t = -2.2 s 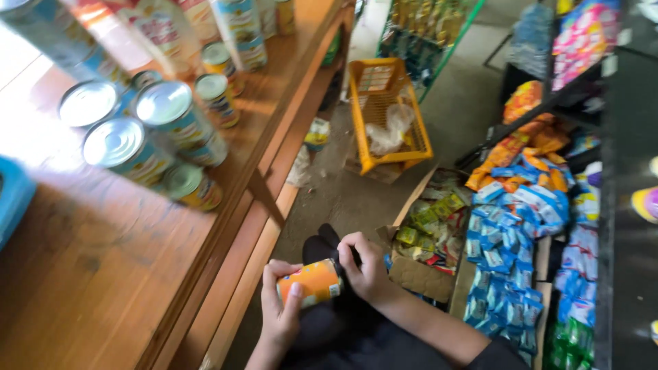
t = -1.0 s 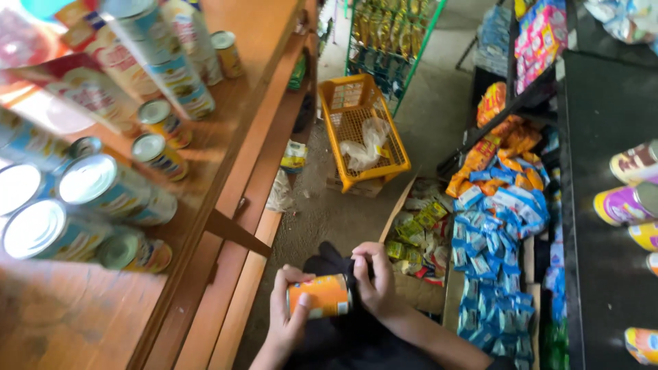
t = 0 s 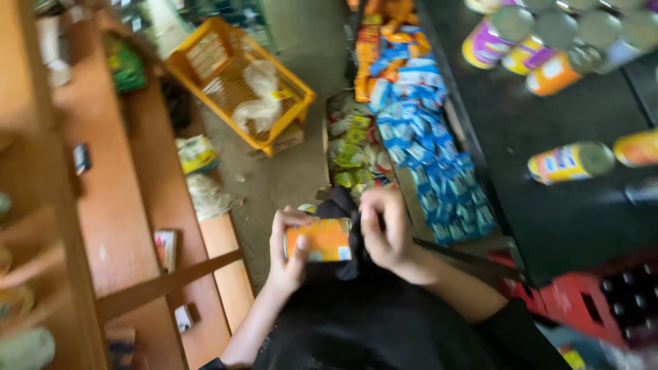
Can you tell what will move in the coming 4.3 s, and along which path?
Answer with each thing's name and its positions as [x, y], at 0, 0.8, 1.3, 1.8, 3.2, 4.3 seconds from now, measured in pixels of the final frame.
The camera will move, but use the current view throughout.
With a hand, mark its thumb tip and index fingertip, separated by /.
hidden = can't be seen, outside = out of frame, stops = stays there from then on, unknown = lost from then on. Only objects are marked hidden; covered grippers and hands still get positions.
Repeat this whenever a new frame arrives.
orange-yellow labeled can: [319, 241] [312, 246] [264, 289] [298, 315] [366, 300] [379, 309]
dark cloth: [350, 231] [346, 238] [272, 317] [320, 345] [502, 243] [502, 243]
left hand: [305, 238]/[310, 224] [300, 241]/[308, 224] [256, 276]/[270, 265] [293, 302]/[306, 294] [356, 271]/[363, 259] [370, 295]/[401, 274]
right hand: [368, 209]/[362, 196] [371, 234]/[376, 224] [302, 314]/[309, 301] [351, 333]/[360, 321] [413, 293]/[403, 276] [365, 324]/[406, 295]

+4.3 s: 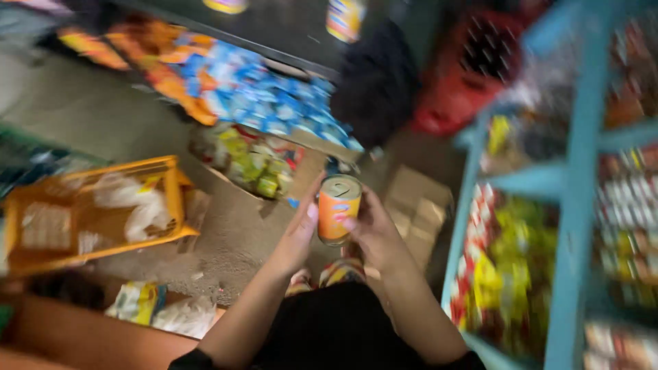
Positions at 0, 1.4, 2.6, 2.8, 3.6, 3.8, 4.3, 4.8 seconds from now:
orange-yellow labeled can: [338, 209] outside hidden hidden hidden hidden hidden hidden
left hand: [315, 203]/[325, 173] outside unknown
right hand: [342, 227]/[349, 185] outside unknown

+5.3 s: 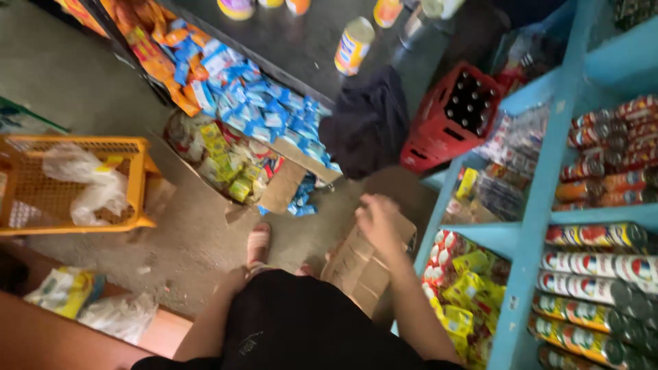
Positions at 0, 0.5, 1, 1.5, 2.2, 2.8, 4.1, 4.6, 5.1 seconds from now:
dark cloth: [365, 123] [359, 137] [359, 133] [362, 131] [319, 170] [347, 254] [371, 291] [373, 300] [359, 282]
orange-yellow labeled can: [297, 5] [297, 5] outside [318, 18] [219, 180] [310, 257] [339, 295] [359, 305] [340, 294]
left hand: [256, 275]/[251, 275] [221, 202]/[217, 211] outside [308, 24]/outside [228, 185]/[217, 152] [307, 258]/[314, 239] [340, 300]/[350, 281] [359, 311]/[366, 296] [341, 297]/[352, 276]
right hand: [358, 212]/[362, 199] [348, 99]/[372, 79] [358, 99]/[375, 79] [360, 96]/[377, 77] [308, 160]/[303, 141] [322, 272]/[326, 252] [360, 320]/[359, 310] [375, 307]/[375, 295] [355, 295]/[357, 283]

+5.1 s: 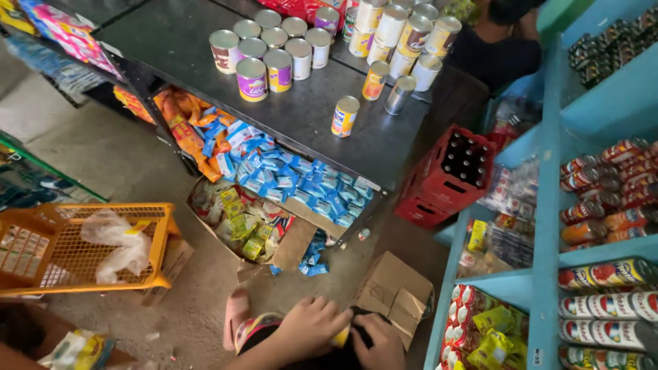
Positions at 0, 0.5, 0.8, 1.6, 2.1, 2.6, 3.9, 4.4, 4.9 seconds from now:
dark cloth: [362, 327] [287, 257] [235, 240] [357, 238] [411, 257] [414, 273] [345, 257] [332, 312] [336, 344]
orange-yellow labeled can: [339, 334] [245, 253] [202, 236] [328, 244] [389, 266] [393, 272] [307, 275] [298, 324] [301, 336]
left hand: [337, 331]/[347, 308] [246, 254]/[252, 231] [197, 246]/[207, 215] [330, 251]/[337, 223] [392, 284]/[396, 250] [392, 289]/[402, 252] [308, 288]/[310, 253] [294, 337]/[305, 301] [298, 345]/[306, 313]
right hand: [353, 333]/[355, 320] [263, 269]/[262, 258] [223, 248]/[222, 240] [347, 251]/[349, 243] [402, 267]/[407, 260] [406, 279]/[409, 272] [325, 280]/[325, 276] [313, 318]/[316, 314] [311, 356]/[314, 345]

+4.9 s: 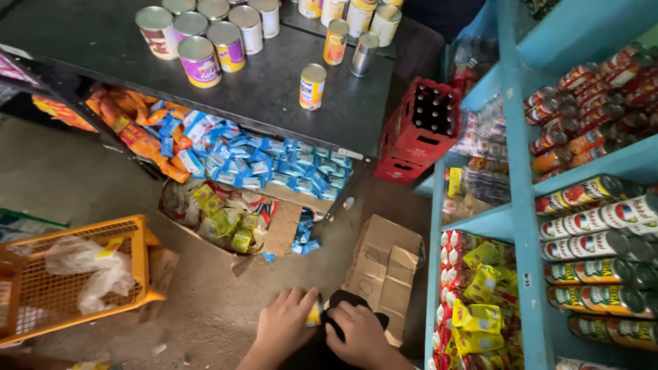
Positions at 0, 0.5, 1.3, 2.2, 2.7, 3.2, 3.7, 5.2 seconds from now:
dark cloth: [350, 311] [348, 310] [350, 308] [350, 313] [347, 306] [359, 305] [362, 311] [322, 308]
orange-yellow labeled can: [314, 312] [313, 316] [319, 310] [311, 315] [314, 310] [324, 308] [329, 311] [297, 326]
left hand: [312, 321]/[314, 290] [309, 327]/[313, 298] [315, 319]/[321, 285] [307, 324]/[313, 292] [307, 325]/[315, 287] [319, 320]/[327, 287] [322, 322]/[334, 289] [295, 339]/[296, 303]
right hand: [328, 329]/[329, 317] [327, 332]/[324, 324] [335, 321]/[332, 313] [327, 326]/[324, 318] [333, 322]/[328, 313] [344, 318]/[340, 311] [349, 323]/[346, 316] [312, 329]/[310, 322]

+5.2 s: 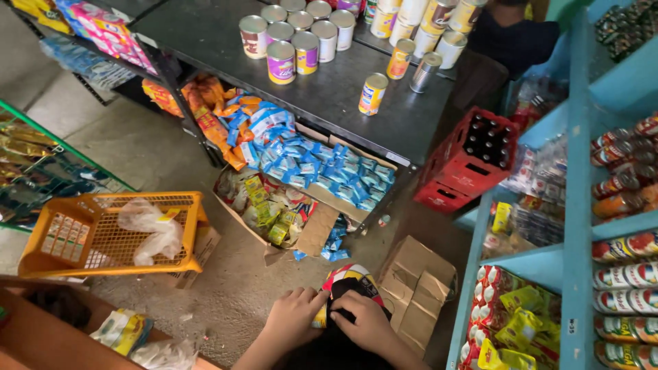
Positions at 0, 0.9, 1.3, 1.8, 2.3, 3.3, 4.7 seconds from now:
dark cloth: [347, 300] [341, 307] [353, 306] [349, 307] [364, 310] [368, 326] [351, 317]
orange-yellow labeled can: [320, 313] [317, 315] [320, 314] [321, 311] [323, 316] [333, 327] [320, 310]
left hand: [316, 326]/[323, 292] [314, 326]/[320, 295] [320, 324]/[326, 293] [317, 321]/[325, 289] [325, 326]/[330, 295] [331, 333]/[341, 302] [323, 316]/[323, 286]
right hand: [335, 318]/[334, 311] [333, 315]/[332, 310] [333, 323]/[334, 316] [336, 310]/[337, 303] [339, 323]/[340, 316] [349, 328]/[350, 323] [339, 329]/[335, 309]

